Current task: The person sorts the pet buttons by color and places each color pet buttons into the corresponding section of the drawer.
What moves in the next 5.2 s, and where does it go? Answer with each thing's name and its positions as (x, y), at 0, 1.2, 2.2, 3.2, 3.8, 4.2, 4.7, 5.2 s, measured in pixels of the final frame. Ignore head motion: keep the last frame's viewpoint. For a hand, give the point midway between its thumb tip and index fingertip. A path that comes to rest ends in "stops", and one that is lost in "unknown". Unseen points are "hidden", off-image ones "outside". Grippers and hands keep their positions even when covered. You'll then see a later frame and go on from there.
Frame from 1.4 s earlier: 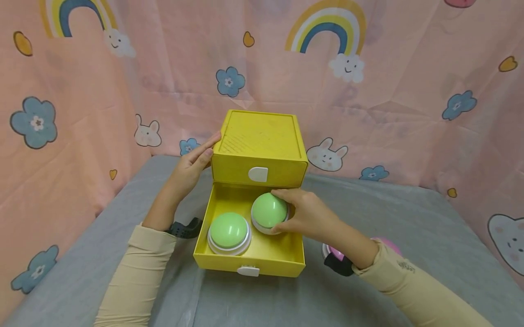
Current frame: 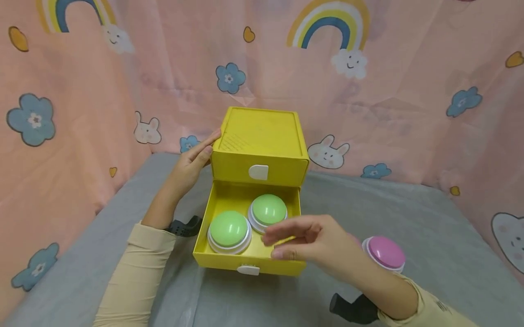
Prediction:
yellow drawer with white handle: (251, 234) (251, 234) (252, 228) (254, 213) (255, 203) (255, 199) (255, 195) (256, 194)
right hand: (275, 241) (256, 281) (259, 260) (262, 230) (264, 211) (264, 203) stops

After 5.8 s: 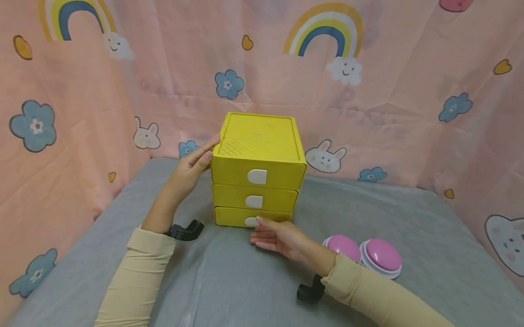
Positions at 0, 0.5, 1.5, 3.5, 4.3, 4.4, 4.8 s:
yellow drawer with white handle: (252, 218) (252, 218) (251, 238) (248, 261) stops
right hand: (264, 223) (262, 220) (259, 260) (267, 319) (350, 239) (351, 242) (350, 246)

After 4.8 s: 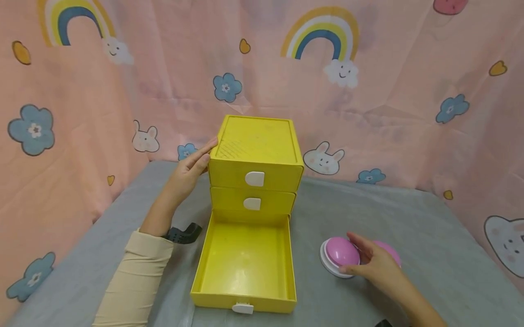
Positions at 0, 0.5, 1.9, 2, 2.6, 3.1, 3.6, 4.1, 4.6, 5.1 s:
pink pet button: (341, 255) (341, 256) (257, 245) (251, 247) (235, 259) (227, 270) stops
right hand: (348, 248) (347, 250) (265, 239) (259, 241) (241, 253) (232, 265) (230, 268) (235, 264) (289, 244) (374, 234)

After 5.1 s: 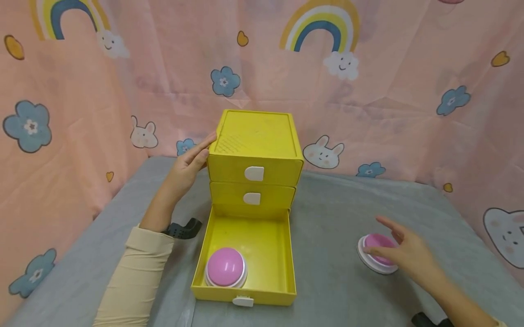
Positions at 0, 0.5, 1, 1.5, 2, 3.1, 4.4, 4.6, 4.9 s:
pink pet button: (379, 253) (380, 252) (377, 251) (340, 240) (302, 231) (259, 235) stops
right hand: (373, 228) (385, 239) (381, 242) (345, 234) (307, 224) (264, 233) (254, 323) (253, 320) (251, 312)

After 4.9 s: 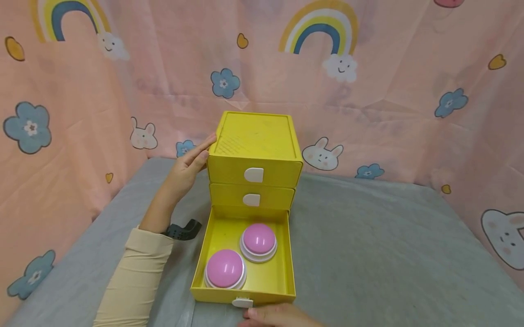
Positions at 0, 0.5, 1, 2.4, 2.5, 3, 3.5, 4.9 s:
yellow drawer with white handle: (245, 259) (245, 258) (245, 255) (246, 252) (246, 252) (246, 250) (247, 247) (247, 237)
right hand: (250, 314) (250, 302) (252, 298) (252, 288) (252, 288) (252, 284) (254, 277) (256, 253)

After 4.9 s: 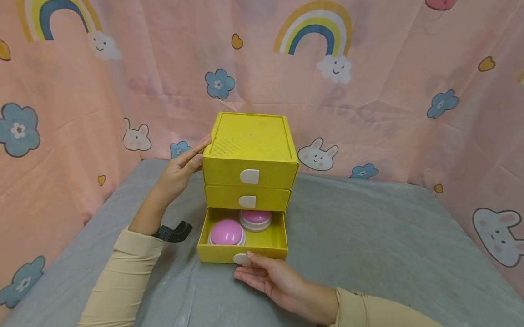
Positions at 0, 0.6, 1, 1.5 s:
yellow drawer with white handle: (243, 239) (244, 232) (244, 228) hidden
right hand: (252, 255) (253, 243) (253, 235) unknown

